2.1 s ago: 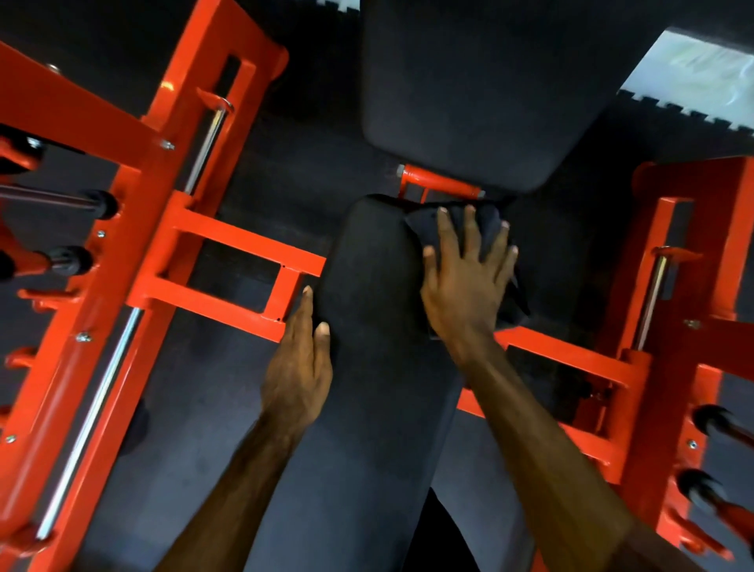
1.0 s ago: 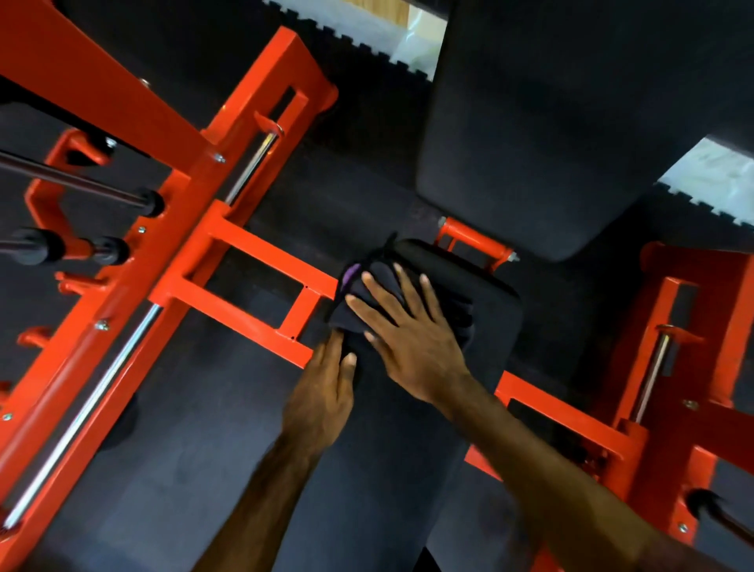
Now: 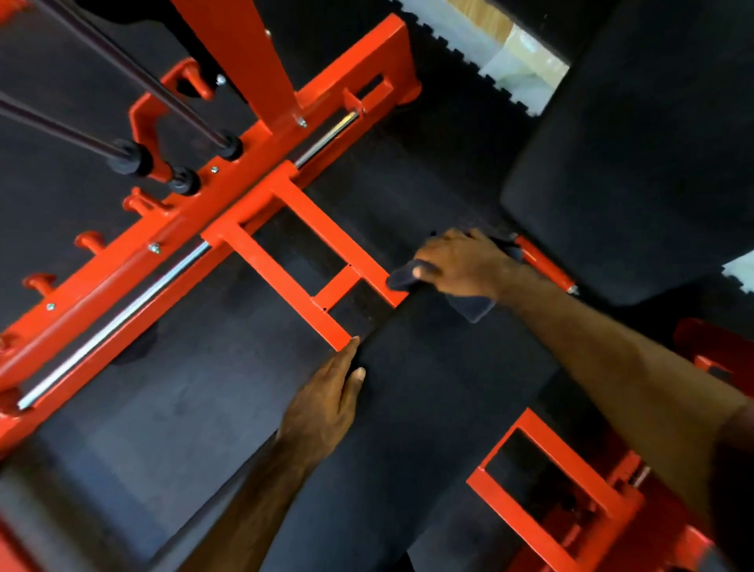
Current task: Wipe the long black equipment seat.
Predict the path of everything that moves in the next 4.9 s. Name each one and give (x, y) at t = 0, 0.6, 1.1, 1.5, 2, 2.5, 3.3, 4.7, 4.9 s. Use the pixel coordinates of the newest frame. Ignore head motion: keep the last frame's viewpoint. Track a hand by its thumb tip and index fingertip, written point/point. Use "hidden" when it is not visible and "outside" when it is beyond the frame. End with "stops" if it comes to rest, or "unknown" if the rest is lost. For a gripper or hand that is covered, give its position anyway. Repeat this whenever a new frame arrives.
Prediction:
dark blue cleaning cloth: (459, 281) (418, 315) (404, 331) (356, 384) (331, 399) (283, 453) (209, 539) outside outside
left hand: (360, 371)/(354, 339) (317, 411)/(317, 383) (269, 459)/(275, 422) (233, 495)/(248, 453) (182, 533)/(210, 495) (146, 570)/(179, 520) outside outside outside
right hand: (423, 266)/(427, 260) (375, 318)/(378, 312) (353, 333)/(361, 324) (311, 382)/(320, 373) (283, 398)/(297, 391) (233, 457)/(250, 443) (159, 532)/(185, 508) outside outside

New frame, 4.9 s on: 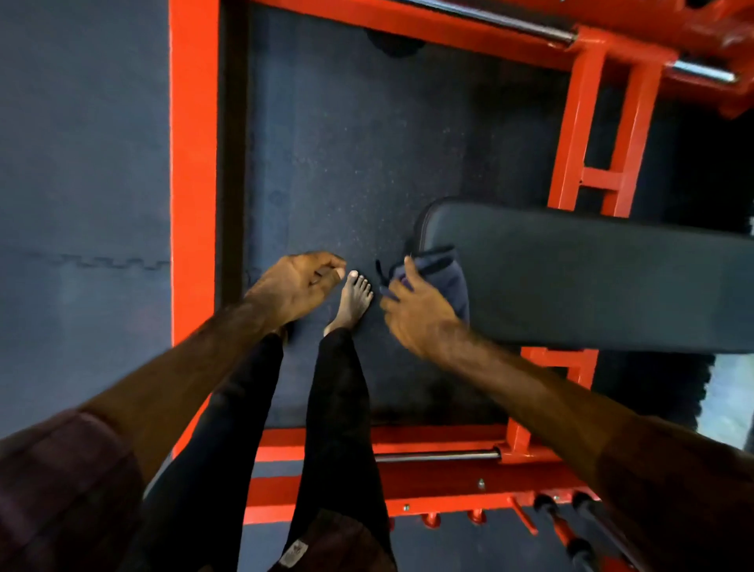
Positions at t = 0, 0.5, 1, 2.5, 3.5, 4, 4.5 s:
dark blue cleaning cloth: (434, 284) (437, 344) (385, 324) (538, 352) (608, 349) (647, 352) (684, 355)
left hand: (339, 277)/(344, 270) (361, 281)/(370, 273) (447, 265)/(466, 253) (574, 321)/(602, 306) (648, 321)/(677, 312) (692, 325)/(721, 316) (717, 320)/(746, 308)
right hand: (395, 320)/(390, 300) (394, 352)/(391, 337) (416, 346)/(410, 345) (566, 356)/(561, 358) (636, 357)/(623, 353) (674, 357)/(658, 353) (710, 355)/(696, 353)

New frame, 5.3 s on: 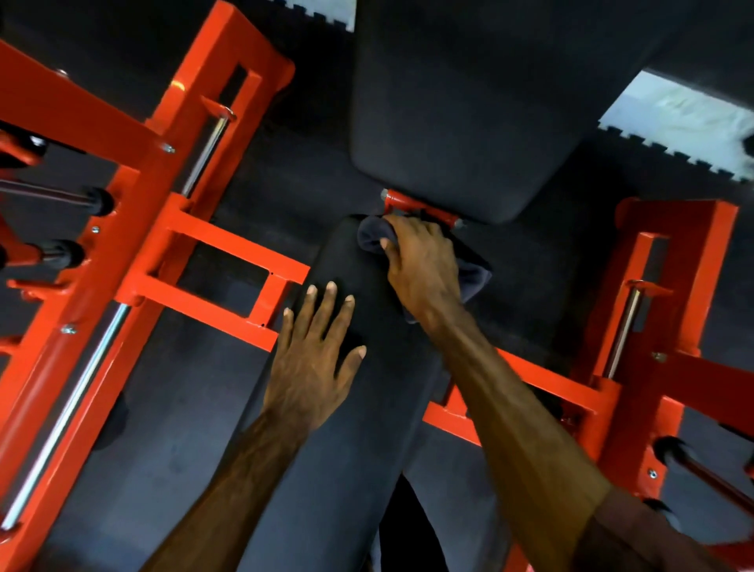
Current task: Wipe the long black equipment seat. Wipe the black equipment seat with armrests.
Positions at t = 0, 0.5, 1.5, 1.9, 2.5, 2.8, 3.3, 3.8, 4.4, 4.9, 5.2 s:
dark blue cleaning cloth: (424, 259) (392, 252) outside outside hidden hidden hidden hidden hidden hidden hidden
left hand: (357, 346)/(343, 299) (310, 397)/(293, 353) outside outside unknown
right hand: (388, 243)/(390, 226) (368, 232)/(372, 215) outside outside unknown

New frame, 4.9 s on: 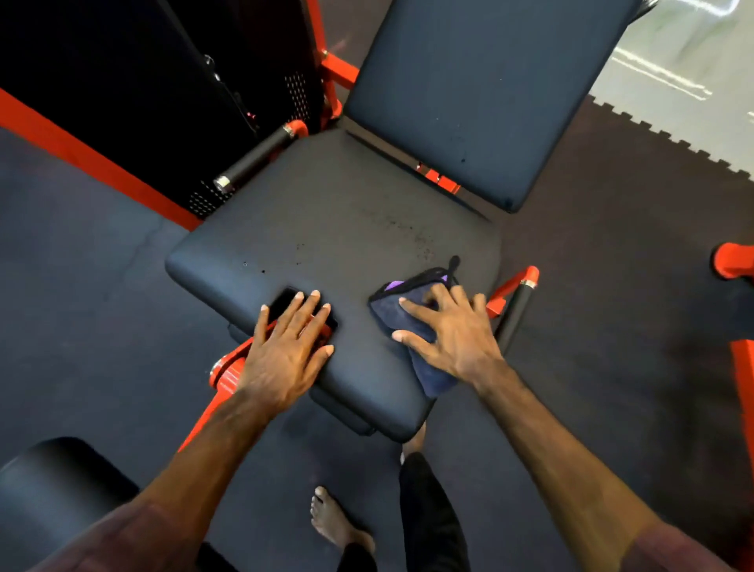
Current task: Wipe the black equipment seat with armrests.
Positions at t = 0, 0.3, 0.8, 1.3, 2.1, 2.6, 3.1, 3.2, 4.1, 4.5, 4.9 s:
dark blue cleaning cloth: (422, 324) (420, 317) (390, 343) (374, 364) (403, 326) (409, 332) (442, 332) (456, 322) (465, 264) (456, 265) (462, 266)
left hand: (326, 345)/(322, 308) (333, 341)/(324, 299) (310, 331)/(317, 299) (316, 328)/(316, 298) (324, 334)/(317, 298) (324, 335)/(318, 298) (323, 334)/(317, 299) (323, 334)/(317, 298) (324, 335)/(318, 298) (324, 334)/(312, 303) (328, 338)/(299, 295)
right hand: (402, 333)/(412, 302) (383, 315)/(397, 275) (354, 347)/(370, 307) (334, 378)/(340, 332) (373, 321)/(389, 285) (392, 332)/(405, 295) (421, 328)/(436, 294) (436, 301)/(460, 277) (452, 250)/(479, 234) (437, 255)/(458, 230) (443, 259)/(457, 232)

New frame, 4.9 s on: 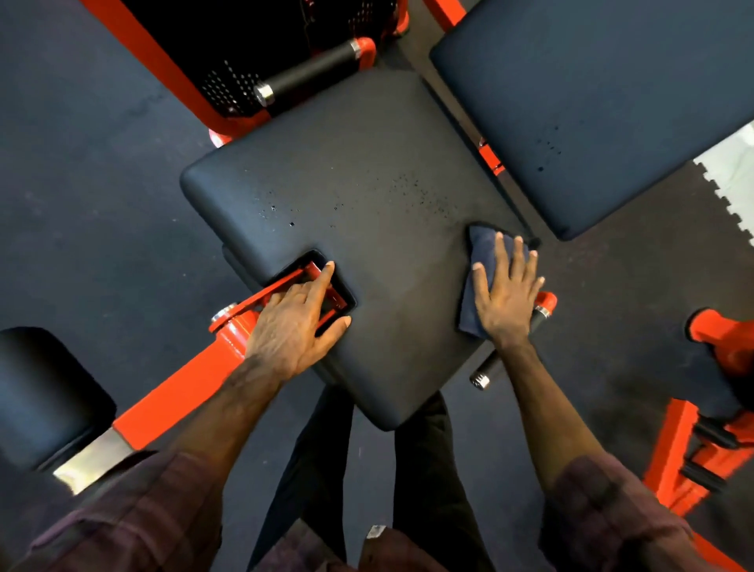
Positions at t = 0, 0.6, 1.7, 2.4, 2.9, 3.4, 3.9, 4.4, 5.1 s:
dark blue cleaning cloth: (495, 281) (474, 219) (457, 238) (396, 236) (370, 259) (364, 264) (358, 254) (343, 233) (364, 194)
left hand: (343, 318)/(324, 263) (348, 326)/(325, 267) (350, 324)/(324, 264) (349, 323)/(323, 262) (349, 324)/(323, 266) (289, 282)/(245, 238) (287, 271)/(215, 233) (282, 268)/(213, 234) (281, 269)/(214, 236)
right hand: (480, 269)/(502, 243) (458, 202)/(483, 182) (435, 225)/(445, 189) (366, 232)/(381, 192) (349, 264)/(355, 221) (336, 271)/(333, 224) (336, 257)/(332, 211) (316, 238)/(309, 191) (344, 204)/(347, 160)

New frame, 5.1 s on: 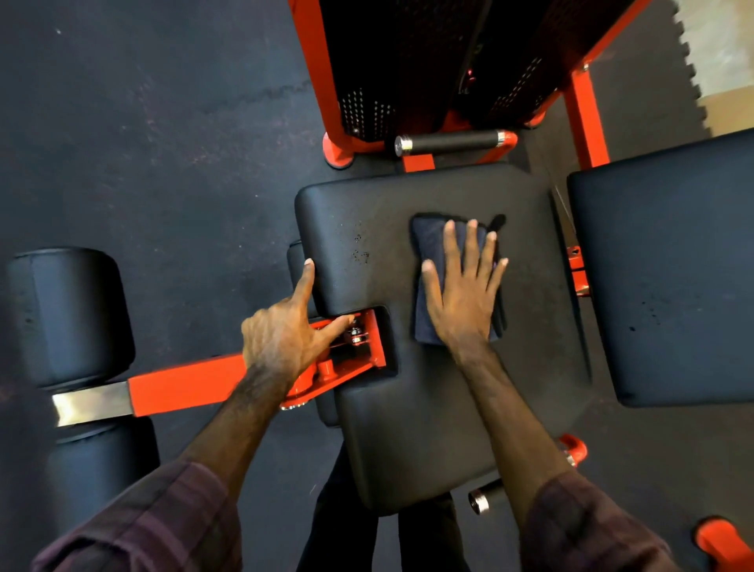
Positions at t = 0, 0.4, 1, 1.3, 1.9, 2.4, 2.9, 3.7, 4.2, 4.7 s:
dark blue cleaning cloth: (455, 278) (498, 277) (539, 318) (521, 260) (522, 257) (516, 232) (488, 209) (436, 244) (411, 244) (368, 230)
right hand: (432, 278)/(454, 241) (475, 267)/(505, 240) (527, 299)/(555, 273) (508, 243)/(538, 224) (508, 245)/(528, 215) (506, 209)/(532, 189) (471, 189)/(496, 164) (411, 235)/(420, 195) (382, 226)/(401, 190) (345, 210)/(367, 172)

